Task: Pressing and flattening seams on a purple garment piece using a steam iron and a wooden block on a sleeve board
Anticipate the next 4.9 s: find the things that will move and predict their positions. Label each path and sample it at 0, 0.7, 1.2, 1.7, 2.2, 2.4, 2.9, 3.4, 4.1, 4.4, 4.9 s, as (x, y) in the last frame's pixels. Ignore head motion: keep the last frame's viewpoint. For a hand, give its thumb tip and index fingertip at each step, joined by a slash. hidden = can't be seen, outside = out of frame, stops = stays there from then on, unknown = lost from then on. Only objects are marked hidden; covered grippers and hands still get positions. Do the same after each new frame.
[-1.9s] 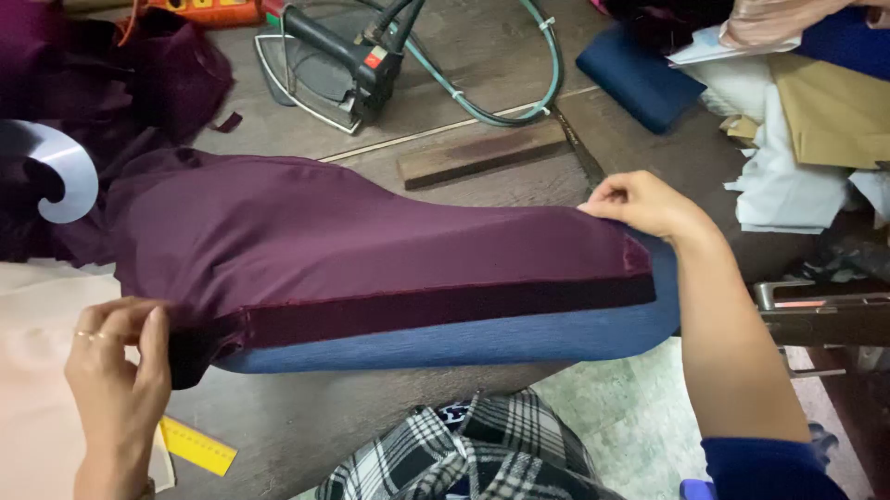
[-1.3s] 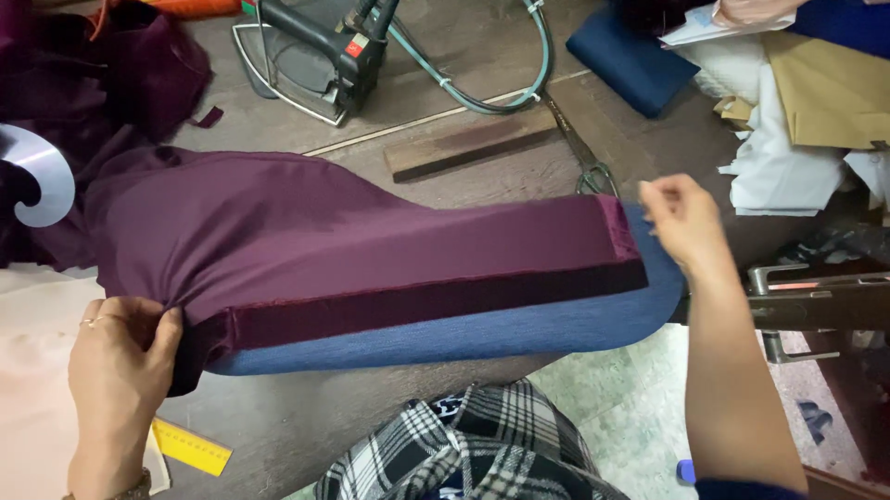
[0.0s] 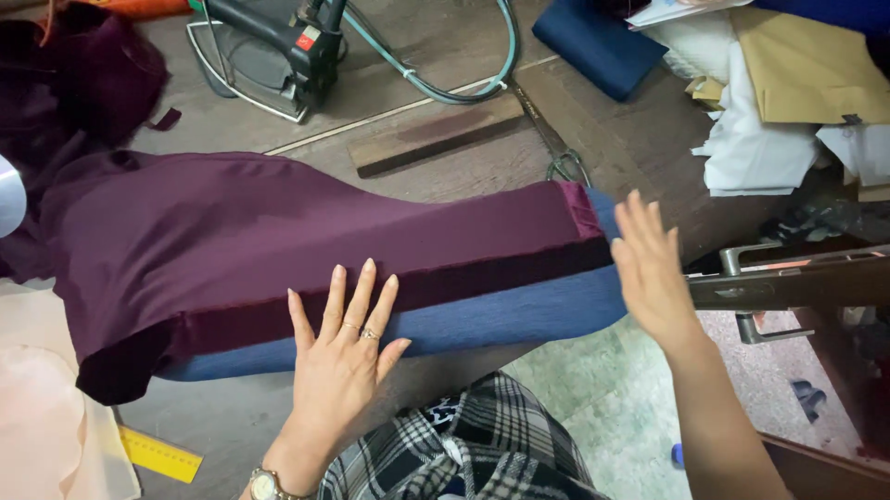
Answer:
steam iron: (267, 53) (267, 53) (267, 53) (267, 53) (267, 53) (267, 53) (290, 56) (547, 166) (643, 270) (603, 272) (507, 283)
left hand: (408, 340)/(394, 278) (465, 327)/(445, 261) (351, 337)/(304, 279) (354, 321)/(311, 264) (344, 279)/(311, 241) (349, 284)/(309, 243) (337, 286)/(303, 251) (338, 282)/(306, 250) (334, 318)/(320, 281) (234, 346)/(220, 315) (177, 363)/(165, 333)
right hand: (621, 242)/(619, 205) (565, 262)/(564, 209) (507, 279)/(500, 228) (596, 238)/(595, 193) (370, 59)/(365, 41) (269, 35)/(276, 9) (233, 10)/(280, 26) (552, 147)/(585, 156) (645, 276)/(660, 245) (600, 284)/(625, 275) (484, 303)/(520, 277)

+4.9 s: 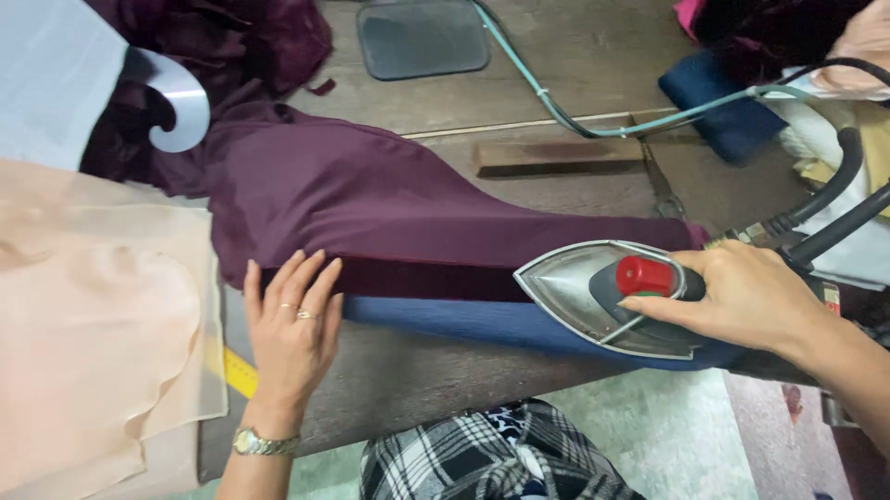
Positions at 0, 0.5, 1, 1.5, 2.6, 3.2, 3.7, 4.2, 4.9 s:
steam iron: (633, 296) (487, 281) (488, 280) (786, 322) (411, 39) (416, 45) stops
wooden block: (560, 157) (560, 157) (560, 157) (560, 157) (560, 157) (549, 158) (612, 135) (673, 280) (507, 271)
left hand: (337, 291)/(339, 261) (276, 297)/(281, 273) (304, 292)/(313, 276) (300, 282)/(311, 279) (202, 433)/(207, 401) (213, 310)/(226, 298) (323, 265)/(328, 250) (394, 275)/(401, 255) (240, 330)/(235, 307)
right hand: (628, 305)/(656, 292) (438, 288)/(511, 289) (462, 291)/(517, 278) (796, 315)/(812, 314) (380, 15)/(405, 17) (570, 176)/(558, 140) (658, 176)/(658, 122) (709, 322)/(707, 269) (521, 307)/(513, 250)

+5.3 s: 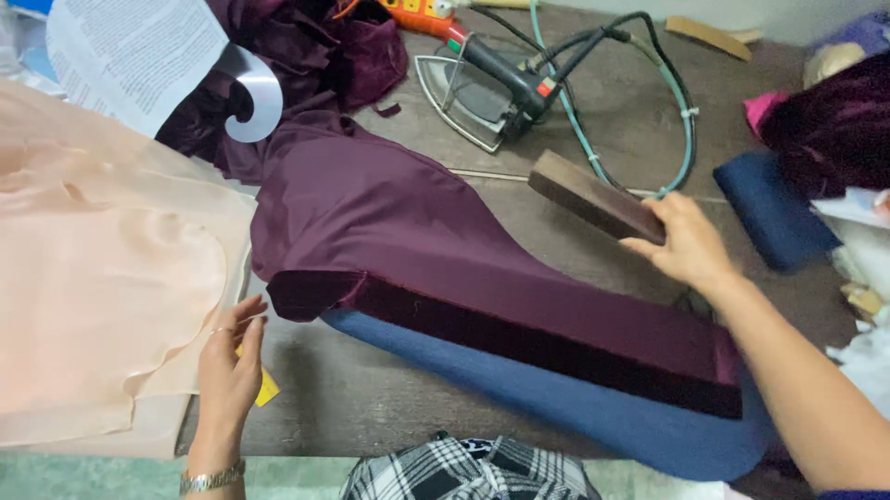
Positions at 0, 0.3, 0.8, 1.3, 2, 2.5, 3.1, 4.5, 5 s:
purple velvet garment piece: (438, 257) (438, 257) (442, 263) (443, 255) (427, 259) (451, 257) (427, 248) (342, 202) (155, 223)
wooden block: (601, 203) (569, 209) (571, 216) (579, 218) stops
left hand: (258, 321)/(262, 297) (295, 306)/(276, 272) (268, 251)/(277, 233) (310, 298)/(287, 274) (158, 294)/(171, 288) (406, 332)/(393, 337) (207, 284)/(220, 300) (257, 284)/(291, 251) outside
right hand: (623, 244)/(640, 209) (589, 240)/(599, 207) (585, 238)/(591, 205) (565, 315)/(556, 307) (494, 340)/(481, 336) (425, 345)/(411, 276) (565, 334)/(569, 318) (356, 350)/(331, 330) (232, 346)/(231, 326)

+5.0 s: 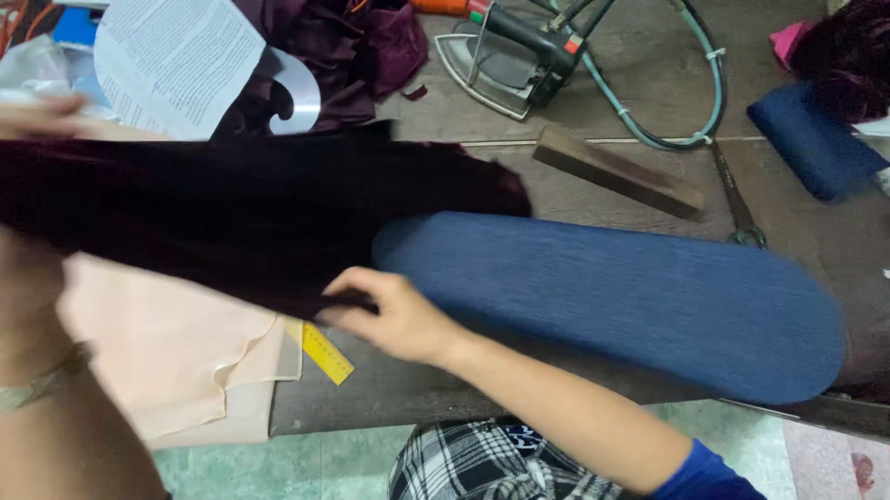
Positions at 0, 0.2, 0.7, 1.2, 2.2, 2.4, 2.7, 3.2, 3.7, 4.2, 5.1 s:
purple velvet garment piece: (243, 215) (208, 290) (424, 360) (500, 316) (493, 386) (534, 356) (512, 317) (512, 315) (505, 308) (498, 309) (498, 311)
right hand: (329, 318)/(324, 301) (317, 377)/(311, 354) (785, 376)/(767, 382) (723, 311)/(718, 291) (854, 412)/(863, 380) outside/(889, 347) (781, 308)/(789, 321) (785, 309)/(804, 326) (782, 317)/(784, 320) (772, 307)/(776, 309) (768, 304)/(771, 306)

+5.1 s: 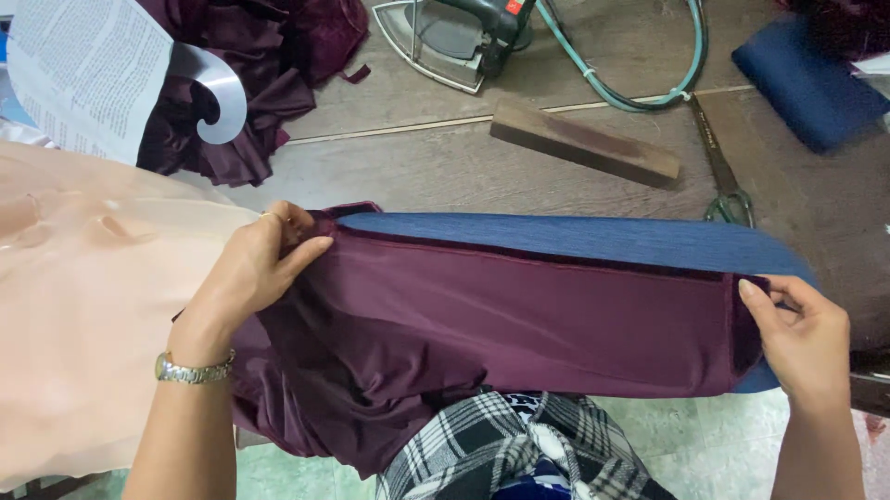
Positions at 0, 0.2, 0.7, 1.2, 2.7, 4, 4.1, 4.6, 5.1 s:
purple velvet garment piece: (445, 319) (446, 320) (446, 322) (447, 323) (420, 321) stops
steam iron: (451, 35) (451, 35) (451, 35) (451, 35) (451, 35) (798, 310) (800, 322) (679, 297) (447, 260)
left hand: (324, 244)/(304, 234) (340, 245)/(318, 203) (334, 252)/(314, 244) (343, 249)/(323, 238) (333, 273)/(340, 241) (319, 276)/(322, 245) (312, 276)/(320, 247) (303, 272)/(309, 253) (284, 269)/(292, 249)
right hand: (747, 287)/(750, 287) (748, 287)/(751, 286) (749, 287)/(751, 284) (748, 283)/(750, 280) (503, 23)/outside (804, 305)/(805, 279) (810, 324)/(810, 297) (678, 304)/(703, 273) (407, 278)/(476, 250)

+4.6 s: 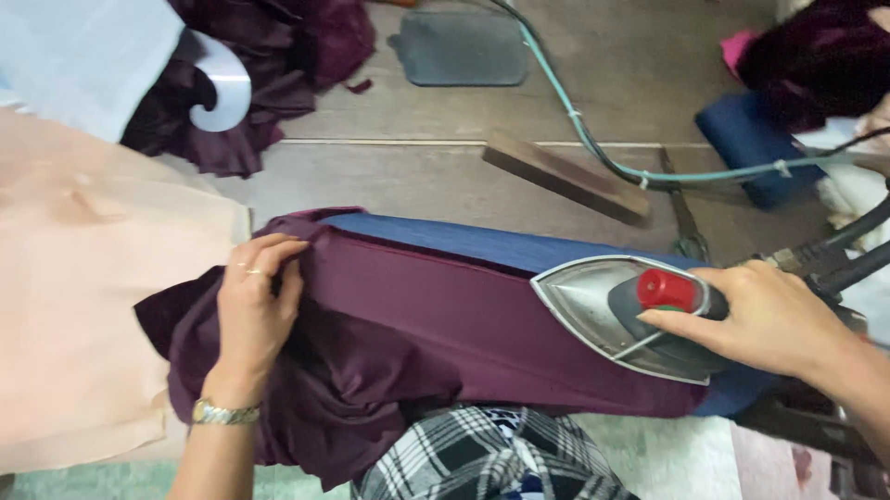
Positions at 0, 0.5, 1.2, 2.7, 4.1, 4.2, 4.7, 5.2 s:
purple velvet garment piece: (403, 326) (403, 326) (403, 326) (403, 326) (390, 316) (389, 321) (388, 319) (261, 360)
steam iron: (647, 317) (456, 258) (494, 263) (484, 65) (452, 64) stops
left hand: (293, 263)/(302, 244) (273, 257)/(285, 238) (274, 255)/(286, 237) (261, 253)/(272, 237) (287, 258)/(287, 230) (285, 261)/(288, 233) (490, 350)/(482, 254) (225, 350)/(195, 348)
right hand: (647, 320)/(668, 296) (405, 271)/(472, 252) (449, 252)/(501, 245) (438, 14)/(472, 36) (703, 342)/(715, 345) (700, 344)/(713, 348) (543, 318)/(562, 311) (356, 408)/(339, 382)

